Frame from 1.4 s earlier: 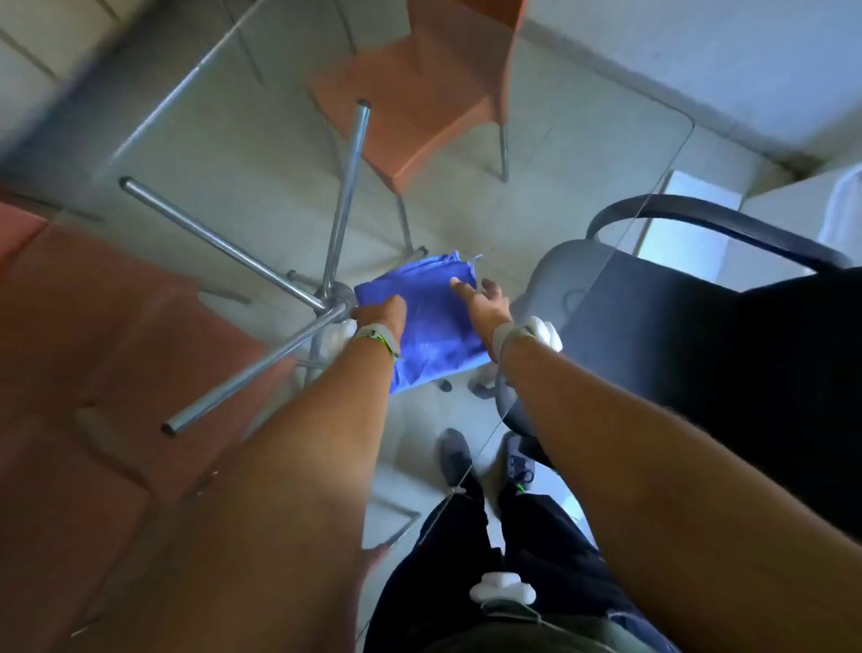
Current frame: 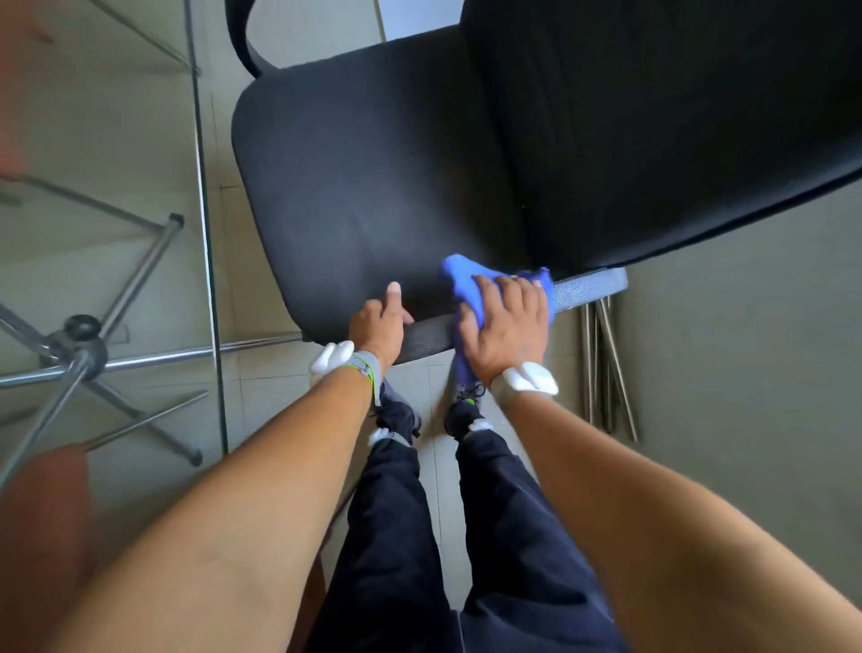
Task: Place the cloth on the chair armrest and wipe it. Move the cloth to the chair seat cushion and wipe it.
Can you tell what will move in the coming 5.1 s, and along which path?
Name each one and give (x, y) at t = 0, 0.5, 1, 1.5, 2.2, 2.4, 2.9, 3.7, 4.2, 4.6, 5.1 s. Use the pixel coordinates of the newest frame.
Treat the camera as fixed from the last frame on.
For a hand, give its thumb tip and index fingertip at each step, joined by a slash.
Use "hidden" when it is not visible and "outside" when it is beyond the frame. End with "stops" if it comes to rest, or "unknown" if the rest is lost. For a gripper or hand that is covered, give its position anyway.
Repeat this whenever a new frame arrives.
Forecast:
blue cloth: (493, 289) (433, 315) (468, 304) (533, 288) (530, 286) (428, 321) (517, 286) (394, 178) (409, 146) (385, 185) (386, 190)
left hand: (392, 286)/(414, 325) (376, 325)/(372, 338) (381, 308)/(373, 336) (379, 303)/(374, 337) (371, 302)/(375, 336) (373, 318)/(364, 325) (373, 303)/(388, 334) (335, 146)/(344, 174) (353, 227)/(327, 189) (349, 223)/(324, 192) (343, 239)/(325, 203)
right hand: (470, 307)/(485, 282) (404, 341)/(413, 308) (441, 323)/(455, 297) (507, 305)/(528, 282) (512, 302)/(529, 283) (407, 345)/(414, 312) (492, 302)/(512, 281) (426, 169)/(446, 144) (386, 183)/(393, 151) (409, 227)/(389, 213) (362, 239)/(362, 203)

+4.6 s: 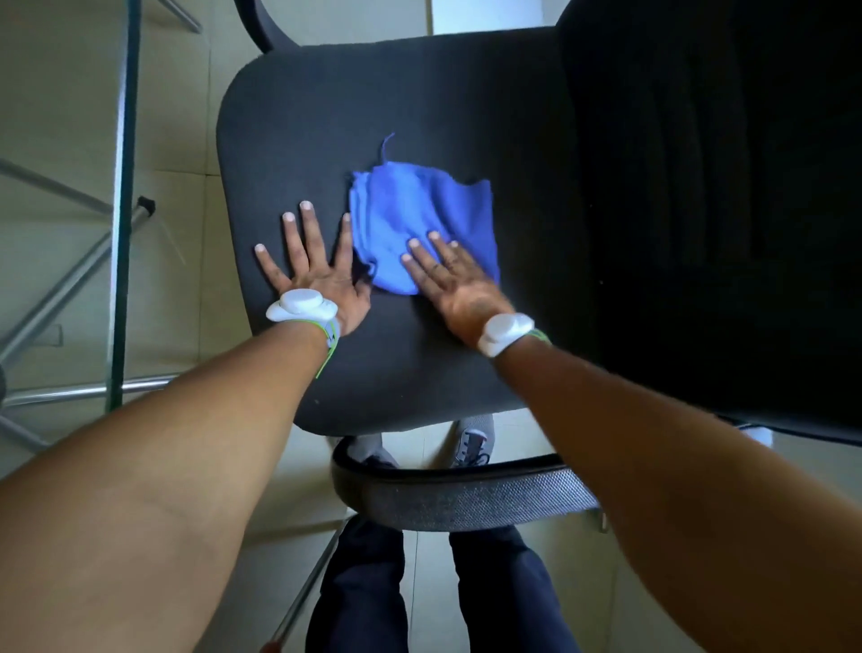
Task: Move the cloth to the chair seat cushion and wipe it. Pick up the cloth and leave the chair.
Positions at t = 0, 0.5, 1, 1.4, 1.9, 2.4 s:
blue cloth: (423, 225) (425, 233) (536, 234) (411, 277) (434, 283) (225, 377)
left hand: (367, 270)/(339, 222) (355, 289)/(337, 236) (362, 286)/(338, 232) (362, 287)/(338, 233) (428, 291)/(406, 298) (162, 351)/(109, 263)
right hand: (448, 287)/(422, 261) (382, 294)/(389, 245) (543, 304)/(532, 255) (391, 338)/(386, 291) (361, 349)/(399, 303) (179, 207)/(265, 285)

